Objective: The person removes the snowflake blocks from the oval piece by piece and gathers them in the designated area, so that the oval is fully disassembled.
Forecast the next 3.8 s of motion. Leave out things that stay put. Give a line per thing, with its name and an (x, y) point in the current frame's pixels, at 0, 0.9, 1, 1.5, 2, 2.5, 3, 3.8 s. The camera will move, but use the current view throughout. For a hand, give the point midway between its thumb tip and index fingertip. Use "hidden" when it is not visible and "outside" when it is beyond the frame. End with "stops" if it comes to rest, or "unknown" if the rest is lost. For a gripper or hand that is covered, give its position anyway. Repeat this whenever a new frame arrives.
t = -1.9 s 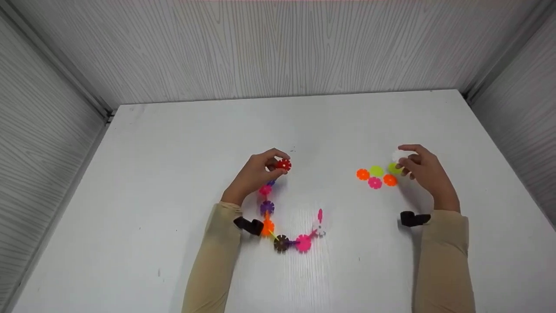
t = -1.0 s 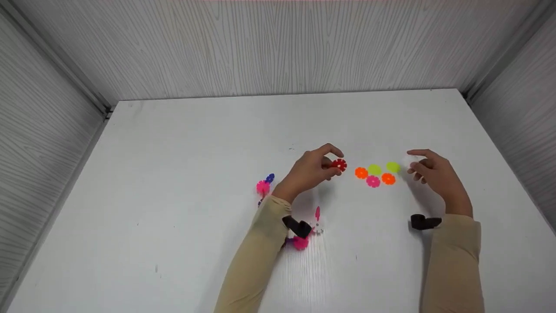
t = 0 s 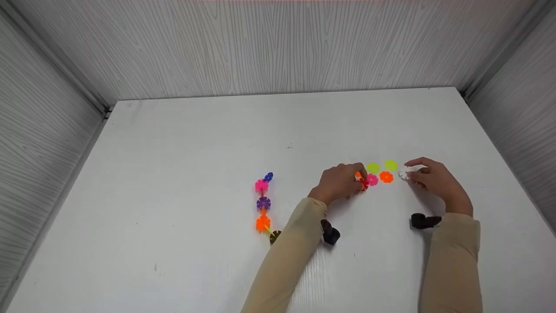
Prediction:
left hand: (361, 179) (359, 182) (359, 183) (365, 178) (341, 160) (297, 158) (256, 174) (267, 179)
right hand: (402, 166) (401, 172) (401, 171) (399, 165) (395, 153) (375, 147) (354, 153) (343, 160)

